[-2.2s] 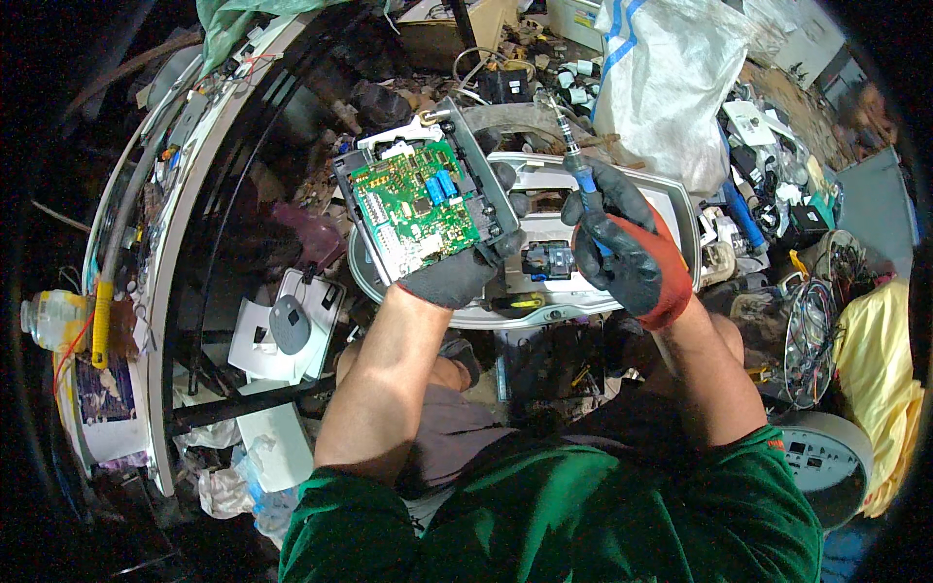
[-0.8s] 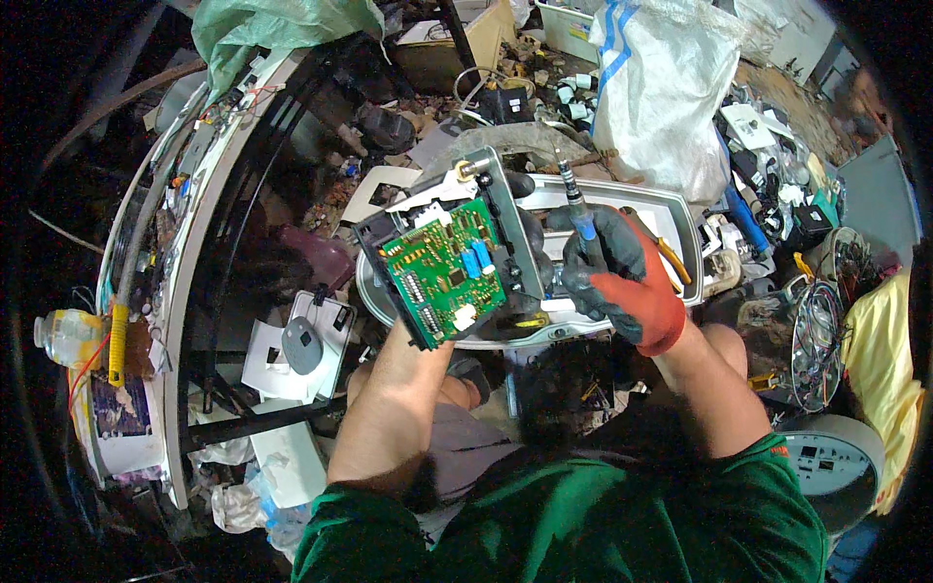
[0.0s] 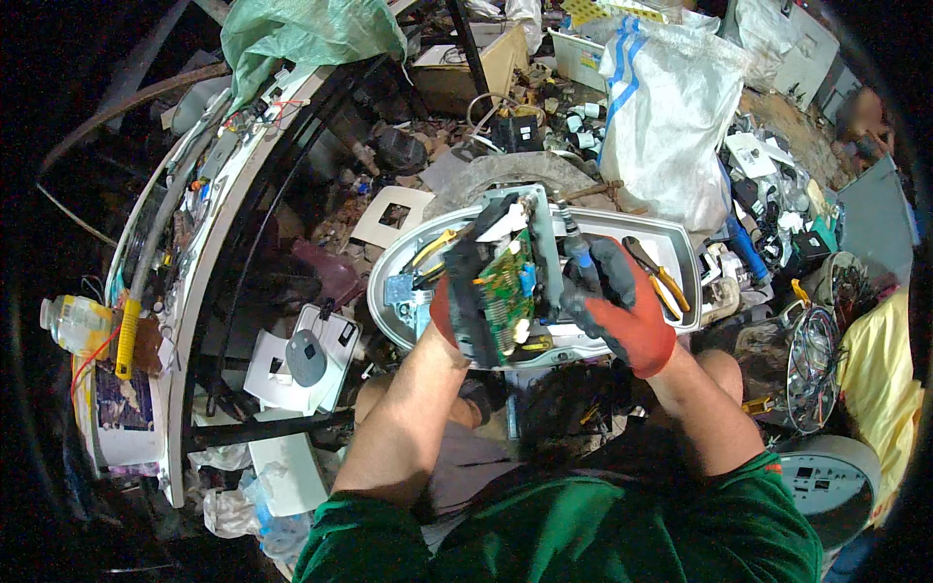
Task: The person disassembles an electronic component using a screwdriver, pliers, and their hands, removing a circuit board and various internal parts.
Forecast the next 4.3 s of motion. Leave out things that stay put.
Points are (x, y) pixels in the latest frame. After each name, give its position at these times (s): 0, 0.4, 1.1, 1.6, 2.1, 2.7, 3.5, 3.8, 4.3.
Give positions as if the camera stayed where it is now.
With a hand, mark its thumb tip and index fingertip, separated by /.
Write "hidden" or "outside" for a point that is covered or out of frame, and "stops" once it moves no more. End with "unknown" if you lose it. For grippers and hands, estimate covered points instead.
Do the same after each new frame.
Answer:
electronic module with green circuit board: (500, 274) (539, 252) (563, 244) (548, 250) (548, 251) (574, 240) (573, 242) (571, 242) (550, 257)
blue-handled screwdriver: (577, 249) (593, 225) (605, 185) (603, 210) (597, 204) (619, 199) (621, 196) (622, 196) (603, 223)
left hand: (475, 234)/(514, 222) (484, 231)/(493, 223) (541, 266)/(505, 206) (527, 268)/(493, 219) (530, 267)/(512, 222) (519, 261)/(533, 232) (527, 261)/(521, 209) (528, 263)/(516, 205) (541, 274)/(504, 203)
right hand: (579, 298)/(572, 248) (610, 248)/(585, 240) (591, 292)/(598, 232) (612, 255)/(588, 240) (612, 258)/(591, 240) (587, 307)/(621, 217) (586, 302)/(626, 210) (582, 305)/(623, 212) (592, 267)/(580, 237)

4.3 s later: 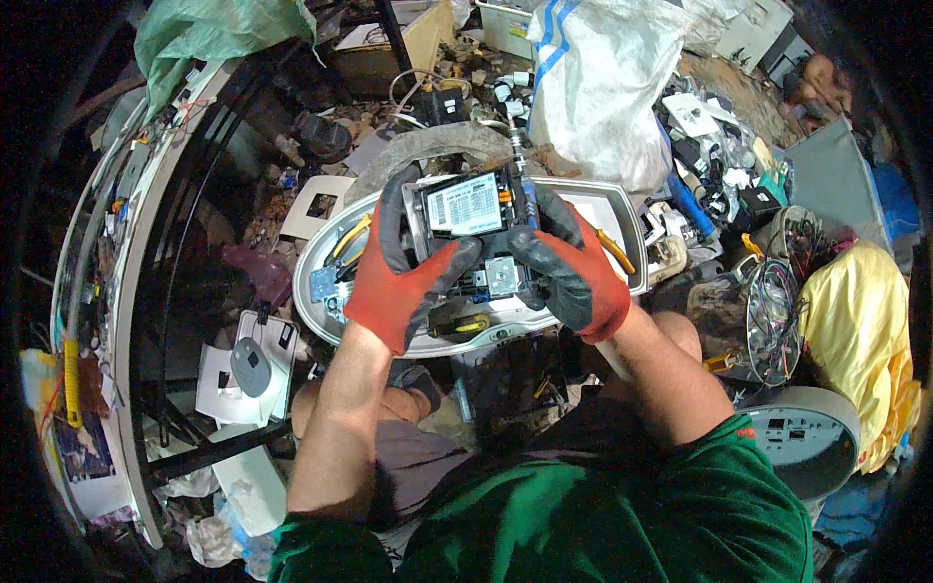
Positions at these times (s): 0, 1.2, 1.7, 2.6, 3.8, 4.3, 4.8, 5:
electronic module with green circuit board: (469, 230) (473, 240) (448, 242) (465, 215) (504, 207) (485, 216) (468, 221) (470, 222)
blue-handled screwdriver: (526, 187) (507, 200) (535, 169) (512, 214) (529, 269) (514, 292) stops
left hand: (462, 250)/(416, 177) (462, 276)/(426, 208) (412, 228)/(411, 215) (439, 239)/(432, 215) (377, 233)/(368, 193) (391, 205)/(402, 191) (357, 180)/(420, 168) (356, 179)/(422, 167)
right hand: (517, 237)/(502, 205) (499, 268)/(493, 207) (534, 225)/(525, 176) (521, 237)/(486, 221) (574, 189)/(490, 251) (584, 199)/(476, 262) (580, 200)/(457, 276) (584, 202)/(456, 281)

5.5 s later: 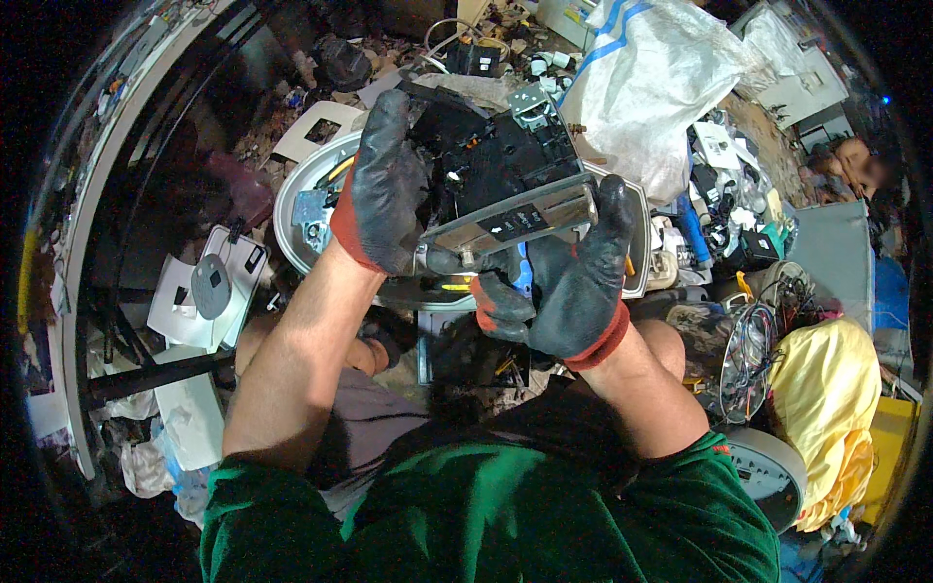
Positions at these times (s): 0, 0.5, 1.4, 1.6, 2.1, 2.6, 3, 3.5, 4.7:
electronic module with green circuit board: (501, 172) (499, 168) (457, 208) (451, 214) (439, 206) (453, 207) (482, 210) (496, 196) (503, 204)
blue-handled screwdriver: (522, 268) (522, 264) (535, 231) (531, 233) (572, 213) (512, 230) hidden hidden hidden
left hand: (390, 93)/(469, 94) (378, 101)/(463, 95) (394, 131)/(452, 118) (415, 157)/(450, 132) (421, 182)/(416, 131) (450, 200)/(434, 146) (448, 239)/(465, 176) (448, 215)/(419, 135) (457, 264)/(457, 155)
right hand: (629, 188)/(463, 229) (620, 192)/(477, 231) (472, 322)/(505, 187) (471, 315)/(499, 196) (531, 258)/(532, 202) (483, 261)/(508, 179) (477, 244)/(525, 171) (524, 227)/(508, 198) (515, 256)/(520, 179)

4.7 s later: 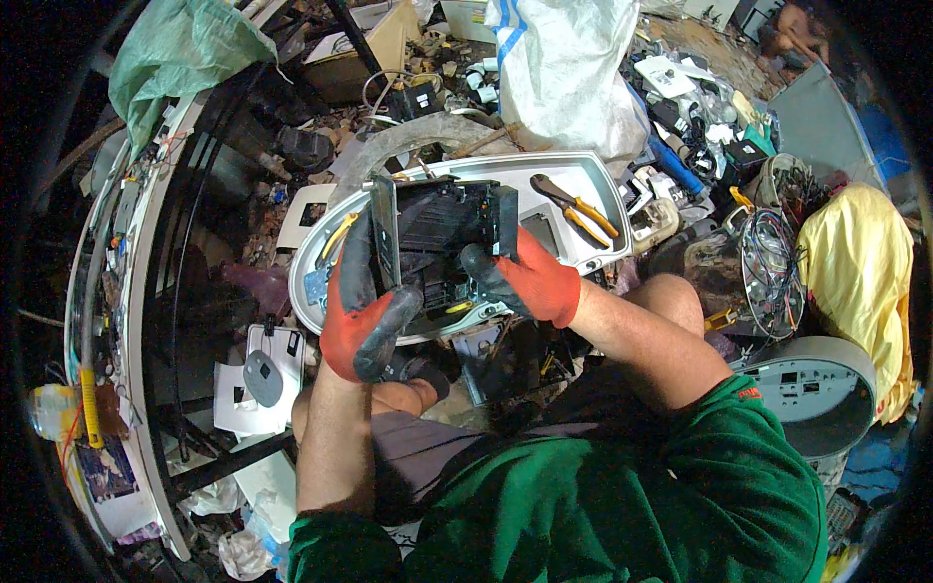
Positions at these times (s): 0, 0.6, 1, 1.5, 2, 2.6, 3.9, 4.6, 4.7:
electronic module with green circuit board: (442, 230) (411, 246) (408, 265) (382, 278) (355, 279) (340, 280) (252, 247) stops
blue-handled screwdriver: hidden (431, 191) (445, 225) (457, 209) (446, 247) (446, 251) (527, 214) (519, 221) (519, 221)
left hand: (413, 293)/(391, 208) (379, 248)/(402, 226) (346, 249)/(395, 212) (315, 286)/(363, 216) (280, 295)/(337, 222) (250, 308)/(332, 218) (186, 293)/(220, 218) (186, 285)/(214, 210) (186, 287)/(216, 209)
right hand: (471, 267)/(455, 202) (462, 284)/(448, 188) (456, 287)/(435, 193) (475, 255)/(442, 198) (481, 273)/(445, 225) (481, 271)/(456, 224) (534, 224)/(537, 191) (476, 337)/(453, 302) (476, 335)/(453, 296)

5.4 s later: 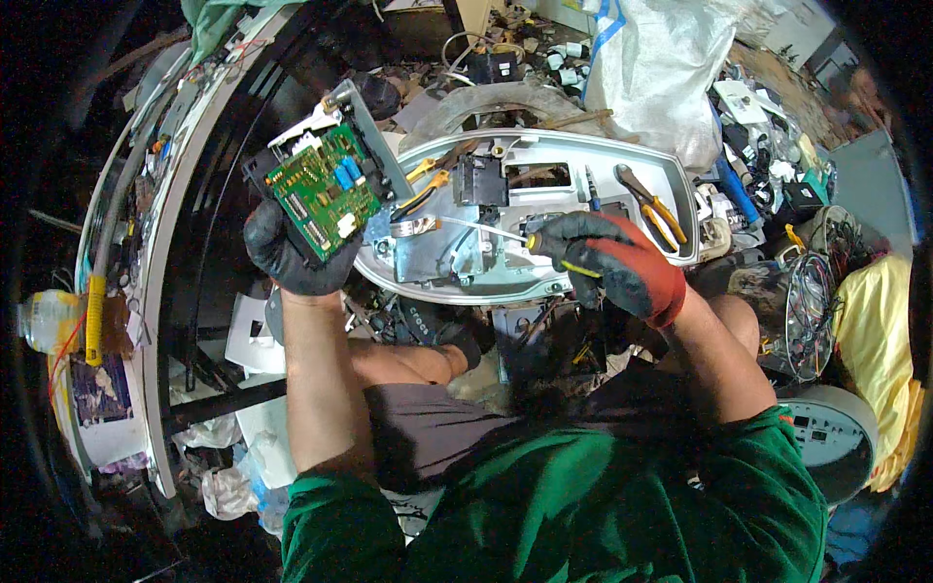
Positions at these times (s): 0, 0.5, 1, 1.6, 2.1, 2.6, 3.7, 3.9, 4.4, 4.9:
electronic module with green circuit board: (327, 178) (343, 180) (279, 175) (269, 172) (262, 170) (363, 150) (251, 203) (265, 206) (299, 207) (310, 237)
yellow and black screwdriver: (551, 248) (558, 238) (544, 260) (576, 265) stops
left hand: (255, 211)/(306, 134) (254, 217)/(295, 139) (215, 215)/(244, 150) (280, 170)/(264, 131) (299, 170)/(286, 132) (295, 180)/(325, 126) (208, 226)/(237, 166) (209, 226)/(245, 163) (272, 208)/(294, 170) (324, 233)/(324, 193)
right hand: (579, 259)/(552, 250) (587, 262)/(564, 231) (566, 281)/(551, 258) (647, 325)/(647, 307) (579, 396)/(575, 382) (570, 395)/(559, 383) (589, 69)/(563, 39) (715, 177)/(704, 153) (744, 281)/(740, 259) (705, 375)/(705, 362)

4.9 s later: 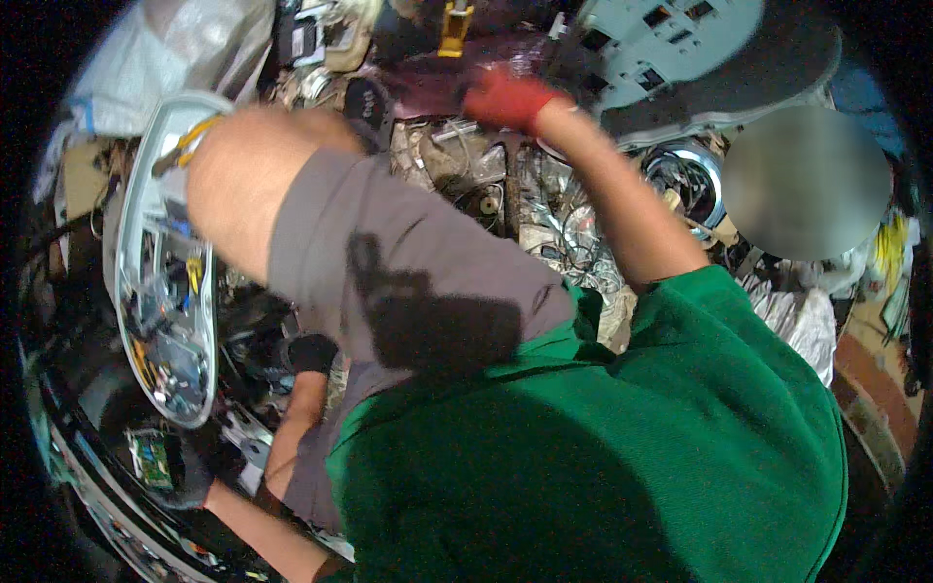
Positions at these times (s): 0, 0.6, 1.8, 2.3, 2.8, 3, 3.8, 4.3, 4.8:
electronic module with green circuit board: (153, 456) (118, 429) (151, 432) (154, 412) (151, 455) (166, 493) (192, 483) (207, 477) (144, 460)
yellow and black handled snips: (143, 359) (143, 359) (143, 359) (143, 359) (142, 356) (140, 334) (93, 319) (140, 328) (140, 328)
left hand: (150, 450)/(133, 431) (113, 464)/(97, 418) (142, 459)/(137, 424) (146, 442)/(144, 407) (150, 479)/(139, 456) (173, 514)/(155, 495) (251, 508)/(233, 491) (215, 492)/(201, 486) (157, 474)/(151, 458)
right hand: (476, 109)/(473, 93) (496, 199)/(491, 179) (268, 74)/(270, 82) (239, 31)/(237, 16) (154, 330)/(131, 346) (148, 312)/(130, 332) (102, 293)/(86, 299) (115, 350)/(105, 347) (333, 298)/(341, 288)

